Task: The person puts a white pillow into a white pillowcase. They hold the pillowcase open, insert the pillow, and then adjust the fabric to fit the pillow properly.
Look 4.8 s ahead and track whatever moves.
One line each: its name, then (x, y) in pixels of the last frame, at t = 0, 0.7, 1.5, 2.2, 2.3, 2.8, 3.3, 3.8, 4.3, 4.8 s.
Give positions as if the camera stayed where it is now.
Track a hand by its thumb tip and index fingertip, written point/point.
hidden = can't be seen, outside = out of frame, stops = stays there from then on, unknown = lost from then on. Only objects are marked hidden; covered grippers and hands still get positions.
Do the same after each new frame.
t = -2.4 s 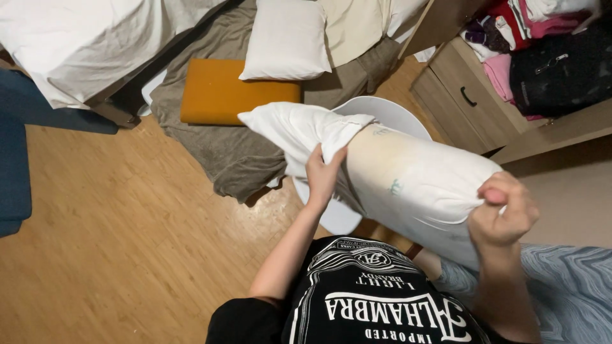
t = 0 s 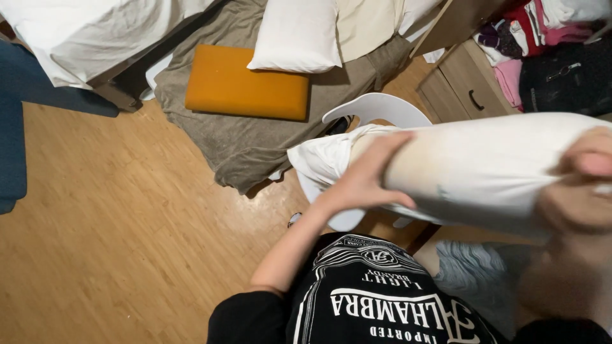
off-white pillow with small green logos: (469, 172) (454, 182) (394, 102) (284, 116) (274, 119) (263, 135) (305, 185) (294, 211) (284, 212) (280, 218)
white pillowcase: (323, 158) (291, 202) (379, 206) (416, 164) (421, 159) (442, 144) (470, 178) (461, 171) (446, 179) (461, 186)
left hand: (409, 202)/(406, 133) (442, 177)/(437, 162) (271, 114)/(247, 94) (157, 160)/(169, 123) (174, 164)/(183, 129) (236, 159)/(234, 145) (353, 212)/(330, 160) (349, 214)/(339, 202) (332, 216)/(325, 217) (340, 221)/(335, 216)
right hand: (574, 169)/(564, 159) (428, 170)/(424, 156) (478, 157)/(464, 162) (499, 142)/(499, 156) (517, 138)/(517, 160) (480, 147)/(471, 167) (440, 157)/(446, 185) (467, 169)/(471, 190) (540, 165)/(539, 186) (597, 162)/(581, 161)

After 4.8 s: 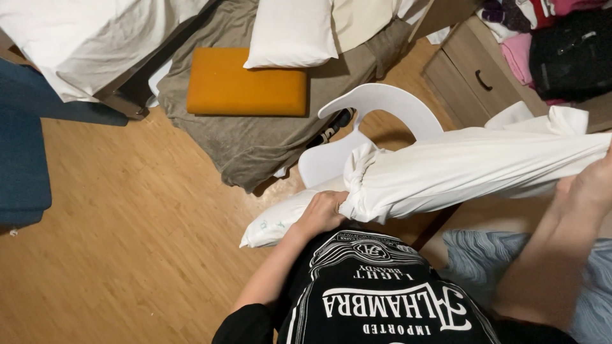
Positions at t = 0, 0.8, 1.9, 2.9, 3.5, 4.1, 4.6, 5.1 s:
off-white pillow with small green logos: (287, 216) (304, 208) (302, 196) (299, 198) (298, 199) (290, 199) hidden hidden
white pillowcase: (469, 167) (459, 168) (436, 162) (465, 166) (420, 166) (395, 151) (418, 158) (416, 147)
left hand: (347, 214)/(341, 209) (358, 210)/(351, 201) (356, 191)/(351, 178) (346, 203)/(342, 186) (348, 201)/(341, 179) (344, 203)/(323, 165) (309, 195)/(299, 173) (322, 198)/(302, 169)
right hand: outside/(595, 130) (543, 127)/(533, 165) (433, 174)/(454, 145) (592, 142)/(588, 139) (493, 166)/(478, 141) (488, 125)/(484, 126) outside (607, 115)/outside

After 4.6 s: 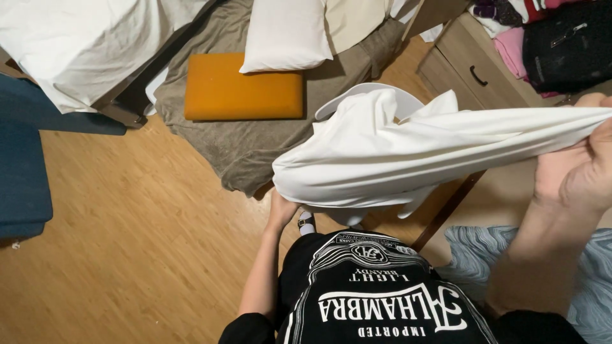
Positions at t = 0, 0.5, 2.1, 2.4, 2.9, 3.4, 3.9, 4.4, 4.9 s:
off-white pillow with small green logos: hidden hidden (308, 186) (339, 179) (379, 169) (407, 171) (407, 163) (407, 156) (402, 190)
white pillowcase: (406, 151) (404, 140) (418, 151) (426, 155) (457, 152) (482, 149) (502, 146) (504, 151) (495, 169)
left hand: (302, 194)/(292, 172) (316, 196)/(295, 168) (343, 179)/(343, 171) (340, 186)/(345, 173) (328, 189)/(326, 177) (342, 203)/(331, 170) (364, 190)/(335, 140) (357, 180)/(335, 144) (335, 223)/(322, 194)
right hand: (596, 112)/(604, 132) (587, 100)/(597, 101) (433, 131)/(433, 135) (498, 123)/(495, 131) unknown

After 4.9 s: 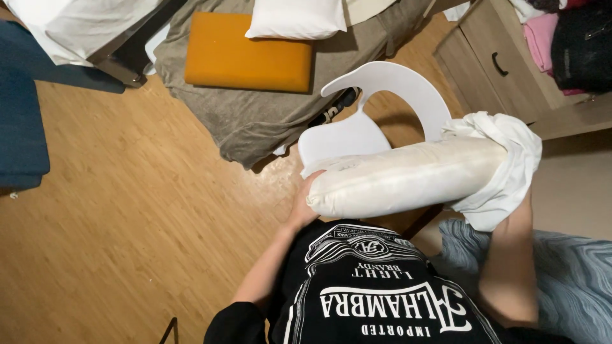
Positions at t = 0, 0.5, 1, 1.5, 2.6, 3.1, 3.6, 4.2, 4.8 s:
off-white pillow with small green logos: (406, 179) (339, 139) (320, 108) (327, 122) (259, 105) stops
white pillowcase: (507, 167) (412, 124) (363, 144) (360, 144) (378, 148) (358, 165) (340, 157) (318, 149) (322, 147)
left hand: (334, 205)/(324, 174) (311, 175)/(295, 171) (311, 155)/(286, 161) (331, 179)/(307, 184) (352, 143)/(330, 131) (345, 139)/(347, 144) (323, 152)/(324, 139) (317, 125)/(321, 127) (311, 136)/(312, 118)
right hand: (547, 96)/(530, 98) (422, 104)/(418, 111) (368, 134)/(385, 141) (360, 144)/(378, 152) (402, 154)/(403, 136) (378, 147)/(388, 127) (353, 144)/(357, 145) (327, 134)/(332, 89) (361, 109)/(350, 113)

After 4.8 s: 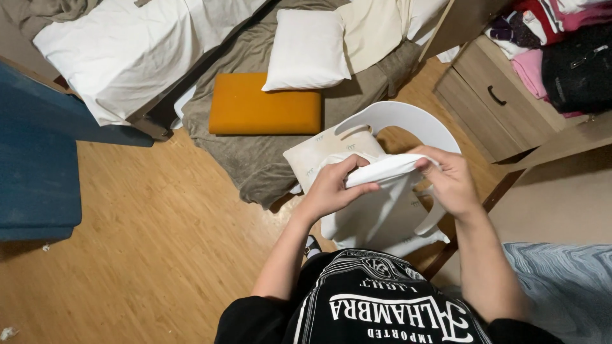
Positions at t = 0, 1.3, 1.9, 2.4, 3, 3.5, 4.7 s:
white pillowcase: (381, 196) (374, 202) (377, 209) (386, 205) (386, 209) (393, 207) (390, 200)
left hand: (368, 186)/(367, 170) (356, 177)/(358, 158) (367, 172)/(373, 178) (376, 180)/(376, 190) (388, 185)/(388, 183) (384, 180)/(383, 185) (373, 216)/(392, 193)
right hand: (417, 159)/(403, 162) (390, 182)/(383, 178) (395, 176)/(385, 166) (403, 183)/(397, 190) (391, 187)/(392, 190) (417, 183)/(423, 195) (443, 177)/(437, 179)

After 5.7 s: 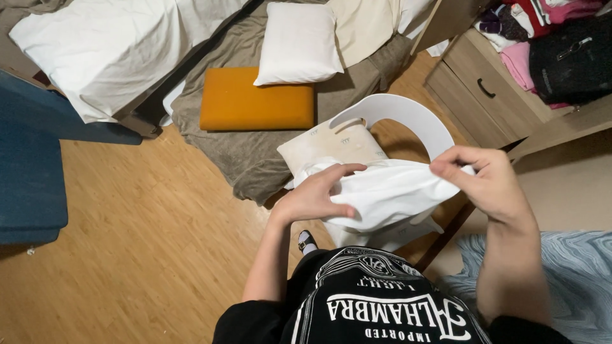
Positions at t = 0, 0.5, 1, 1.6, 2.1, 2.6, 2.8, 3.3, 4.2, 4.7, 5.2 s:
white pillowcase: (392, 193) (384, 187) (438, 185) (395, 169) (384, 142) (391, 142) (383, 140) (338, 164) (350, 167) (352, 199) (336, 196)
left hand: (358, 212)/(365, 169) (323, 156)/(328, 155) (342, 208)/(323, 201) (264, 145)/(253, 128) (234, 126)/(229, 128) (233, 129)/(238, 126) (231, 121)/(236, 122) (371, 157)/(378, 139) (298, 139)/(291, 127) (383, 192)/(391, 141) (370, 191)/(370, 189)
right hand: (433, 171)/(430, 172) (434, 185)/(428, 171) (589, 143)/(577, 145) (553, 184)/(550, 179) (548, 126)/(547, 125) (553, 107)/(564, 111) (538, 107)/(544, 107) (386, 148)/(393, 133) (403, 171)/(396, 158) (384, 170)/(384, 135) (377, 217)/(374, 191)

